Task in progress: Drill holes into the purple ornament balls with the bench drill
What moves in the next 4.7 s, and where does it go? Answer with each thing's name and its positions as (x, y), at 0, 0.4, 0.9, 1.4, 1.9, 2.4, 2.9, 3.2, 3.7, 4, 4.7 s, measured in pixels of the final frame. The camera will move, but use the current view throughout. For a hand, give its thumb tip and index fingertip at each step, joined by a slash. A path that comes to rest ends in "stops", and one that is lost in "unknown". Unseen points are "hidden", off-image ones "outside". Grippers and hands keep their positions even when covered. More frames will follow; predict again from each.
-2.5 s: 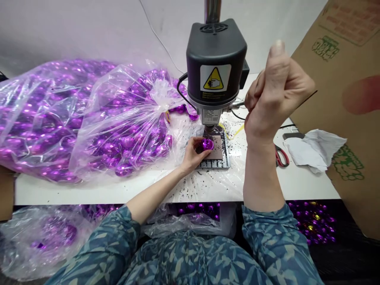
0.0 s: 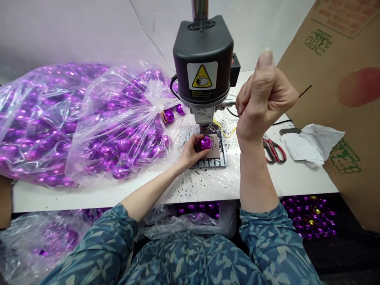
purple ornament ball: (205, 143) (206, 142) (205, 143) (205, 142) (189, 218) hidden hidden hidden hidden hidden hidden
purple ornament ball: (168, 117) (168, 117) (168, 117) (168, 117) (168, 117) (166, 114) (193, 143) (199, 141) (207, 143) stops
metal drill feed lever: (232, 103) (230, 106) (231, 110) (230, 104) (229, 100) (229, 99) (231, 102) (232, 102) (233, 102) (231, 104) (231, 111)
left hand: (210, 150)/(204, 138) (210, 148)/(203, 138) (211, 148)/(203, 138) (210, 147)/(202, 138) (197, 220)/(202, 211) (176, 123)/(179, 119) (192, 138)/(193, 134) (202, 144)/(196, 135) (209, 149)/(204, 137) stops
right hand: (273, 55)/(247, 103) (262, 83)/(244, 122) (257, 110)/(242, 136) (263, 78)/(241, 117) (268, 12)/(247, 85) (288, 29)/(249, 90) (270, 39)/(244, 93) (271, 37)/(245, 95) (271, 45)/(247, 98) (267, 66)/(245, 115) (250, 120)/(240, 140)

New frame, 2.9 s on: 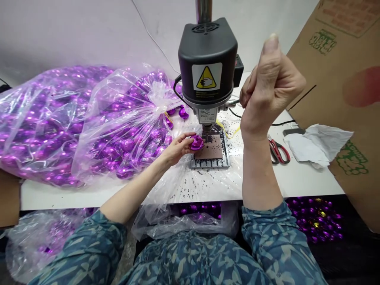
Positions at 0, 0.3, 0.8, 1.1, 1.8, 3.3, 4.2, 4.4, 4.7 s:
purple ornament ball: (197, 143) (202, 141) (210, 143) (209, 143) (208, 143) hidden hidden hidden hidden
purple ornament ball: (169, 125) (169, 125) (169, 125) (169, 125) (169, 125) (188, 136) (206, 143) stops
metal drill feed lever: (235, 102) (236, 102) (237, 103) (235, 105) (235, 111) (233, 101) (237, 103) stops
left hand: (195, 139)/(195, 135) (205, 144)/(199, 136) (212, 149)/(206, 138) (212, 150)/(205, 139) (212, 150)/(205, 139) (187, 128)/(189, 131) (208, 150)/(205, 137) (211, 150)/(208, 138) (213, 150)/(206, 139)
right hand: (275, 41)/(248, 93) (276, 39)/(249, 96) (276, 47)/(251, 98) (271, 68)/(249, 115) (254, 120)/(243, 141) (286, 41)/(249, 94) (274, 54)/(252, 100) (283, 54)/(251, 101) (266, 65)/(248, 112)

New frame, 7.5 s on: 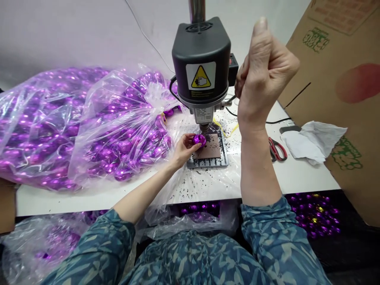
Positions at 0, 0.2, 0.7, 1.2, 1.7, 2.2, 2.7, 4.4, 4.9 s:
metal drill feed lever: (232, 98) (232, 98) (232, 99) (229, 105) (231, 109) (229, 100) (230, 97) (230, 93) (234, 94)
large clear bag of purple balls: (88, 127) (88, 127) (88, 127) (88, 127) (88, 127) (88, 127) (88, 127) (54, 128) (35, 126)
left hand: (202, 144)/(196, 136) (204, 145)/(198, 136) (210, 149)/(203, 138) (210, 149)/(203, 138) (211, 148)/(203, 137) (209, 148)/(202, 137) (198, 191)/(203, 181) (107, 143)/(87, 140) (63, 135)/(83, 135)
right hand: (274, 23)/(243, 78) (264, 18)/(243, 80) (256, 24)/(243, 88) (261, 84)/(243, 124) (251, 115)/(239, 137) (273, 28)/(244, 97) (264, 26)/(247, 81) (266, 29)/(256, 84) (270, 34)/(257, 83)

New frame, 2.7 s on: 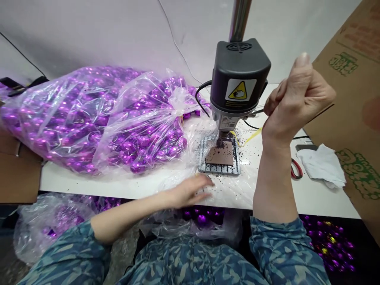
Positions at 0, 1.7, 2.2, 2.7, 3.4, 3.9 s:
large clear bag of purple balls: (107, 121) (86, 118) (74, 114) (70, 121) (82, 122) (65, 127)
left hand: (209, 195)/(215, 187) (128, 136)/(110, 132) (94, 124)/(109, 127) (131, 152)/(116, 147) (148, 150)/(153, 144) (187, 146)/(193, 135)
right hand: (303, 55)/(279, 100) (305, 58)/(288, 104) (306, 62)/(289, 103) (307, 65)/(284, 103) (303, 55)/(284, 102) (303, 59)/(281, 105)

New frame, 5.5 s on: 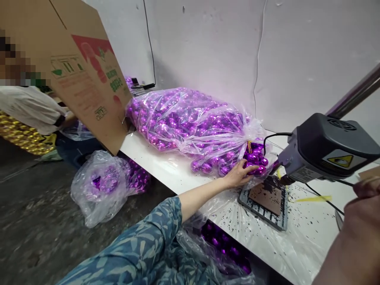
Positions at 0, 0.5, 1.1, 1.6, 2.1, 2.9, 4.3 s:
purple ornament ball: (249, 167) (223, 190) (250, 197) (246, 182) (237, 175) (237, 173) (260, 188)
metal drill feed lever: hidden hidden (343, 187) (347, 190) (347, 189) (348, 190) (355, 193)
left hand: (251, 176)/(258, 169) (226, 187)/(227, 184) (250, 185)/(254, 191) (249, 176)/(247, 179) (242, 177)/(240, 171) (241, 174)/(240, 174) (262, 191)/(258, 181)

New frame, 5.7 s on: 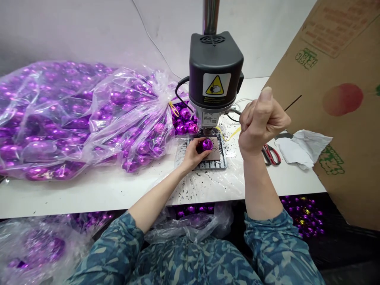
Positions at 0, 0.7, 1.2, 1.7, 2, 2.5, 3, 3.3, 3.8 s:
purple ornament ball: hidden hidden hidden hidden (179, 128) (178, 127) (198, 144) (202, 143) (207, 145)
left hand: (210, 151)/(205, 139) (210, 151)/(205, 139) (210, 150)/(204, 139) (185, 228)/(199, 223) (183, 148)/(193, 148) (181, 124)/(180, 119) (199, 144)/(195, 137) (204, 146)/(199, 136) (210, 152)/(205, 140)
right hand: (269, 92)/(248, 127) (259, 118)/(245, 141) (264, 83)/(244, 119) (272, 74)/(248, 104) (279, 73)/(251, 109) (278, 74)/(251, 113) (282, 82)/(251, 114) (274, 81)/(249, 115) (283, 82)/(252, 114)

